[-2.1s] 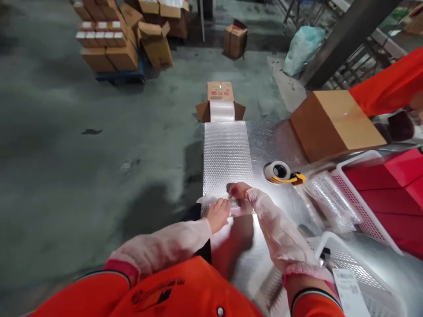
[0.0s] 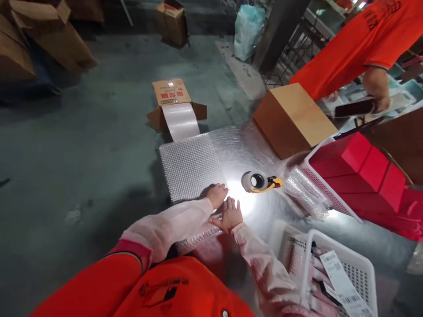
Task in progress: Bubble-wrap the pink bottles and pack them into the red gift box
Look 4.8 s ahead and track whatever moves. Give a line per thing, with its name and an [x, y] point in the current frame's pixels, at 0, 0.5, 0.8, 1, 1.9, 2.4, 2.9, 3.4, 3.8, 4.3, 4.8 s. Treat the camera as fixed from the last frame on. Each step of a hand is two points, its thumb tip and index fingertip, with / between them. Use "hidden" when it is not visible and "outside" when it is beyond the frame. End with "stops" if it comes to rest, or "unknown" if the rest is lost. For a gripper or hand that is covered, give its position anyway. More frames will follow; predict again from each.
yellow tape dispenser: [260, 182] [260, 182] [260, 182] [260, 182] [260, 182] [260, 182] [258, 185] [248, 248] [238, 249] [209, 265] [238, 245]
pink utility knife: hidden hidden [178, 213] [182, 207] [199, 180] stops
first bundle of pink bottles: [202, 234] [199, 236] [200, 231] [201, 232] [216, 224] [210, 230] [237, 236] [236, 253] [237, 246] [241, 234] [253, 230]
left hand: [222, 192]/[223, 193] [223, 193]/[222, 193] [173, 218]/[174, 222] unknown
right hand: [208, 217]/[225, 200] [209, 217]/[225, 200] [209, 216]/[226, 200] [210, 217]/[225, 202] [212, 232]/[221, 221] [215, 244]/[215, 219] [240, 259]/[247, 247] [235, 262]/[240, 249] [247, 256]/[248, 247] [239, 262]/[252, 246] [250, 253]/[261, 240]

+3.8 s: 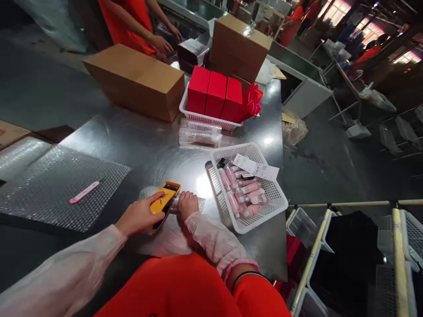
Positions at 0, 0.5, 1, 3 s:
yellow tape dispenser: [162, 202] [146, 234] [165, 199] [175, 163]
first bundle of pink bottles: [173, 203] [168, 193] [177, 182] [209, 124]
left hand: [159, 211]/[160, 195] [142, 243]/[146, 224] [158, 213]/[161, 197] [172, 170]/[183, 163]
right hand: [181, 200]/[182, 195] [175, 209]/[185, 192] [180, 196]/[187, 182] [219, 128]/[220, 118]

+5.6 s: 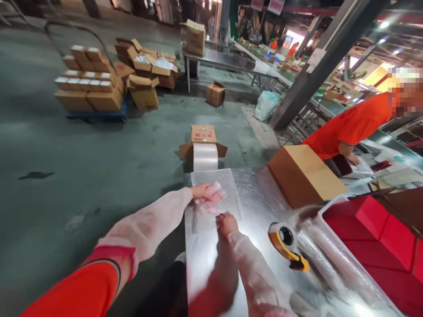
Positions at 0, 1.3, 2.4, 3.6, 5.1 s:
pink utility knife: [215, 211] outside hidden hidden [221, 221]
second bundle of pink bottles: [211, 194] [220, 310] [221, 292] [219, 260] [209, 263]
bubble wrap sheet: [217, 195] hidden [214, 232] [212, 209] [213, 200]
left hand: [213, 202]/[214, 193] outside outside/[221, 290] [209, 270]/[216, 251] [219, 225]/[217, 226]

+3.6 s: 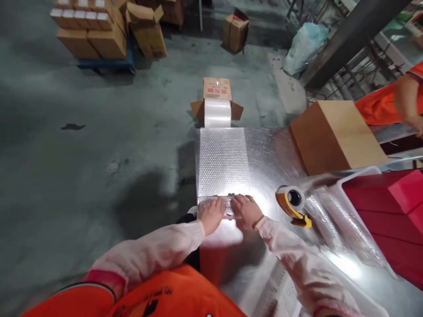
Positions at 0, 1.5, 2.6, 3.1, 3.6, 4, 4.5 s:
yellow tape dispenser: [293, 205] [293, 205] [293, 205] [293, 205] [293, 205] [290, 209] [284, 237]
pink utility knife: hidden [231, 178] [220, 164] [227, 163] [220, 165] [220, 165] hidden
second bundle of pink bottles: [228, 208] [219, 208] [219, 208] [220, 208] [227, 214] [249, 235] [251, 236]
left hand: [218, 213]/[225, 201] [230, 180]/[228, 181] [214, 167]/[218, 166] [221, 167]/[225, 159] [225, 211]/[227, 209] [289, 214]/[295, 215] [291, 255]/[294, 238]
right hand: [235, 217]/[229, 201] [232, 196]/[239, 188] [235, 191]/[240, 185] [229, 191]/[228, 188] [231, 222]/[231, 204] [255, 242]/[260, 233] [250, 241]/[257, 238]

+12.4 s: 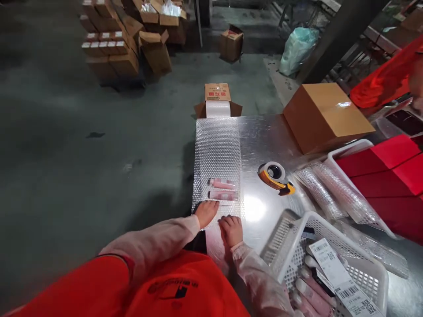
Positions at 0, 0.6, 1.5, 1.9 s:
pink utility knife: [225, 204] [230, 180] [226, 184] [209, 177]
third bundle of pink bottles: [223, 189] [223, 191] [221, 194] [214, 187]
bubble wrap sheet: [218, 166] [217, 168] [217, 159] [217, 149]
left hand: [213, 210]/[217, 209] [228, 186]/[224, 182] [223, 192]/[222, 185] [205, 177]/[210, 174]
right hand: [221, 224]/[217, 220] [222, 223]/[219, 220] [227, 209]/[225, 207] [224, 181]/[222, 182]

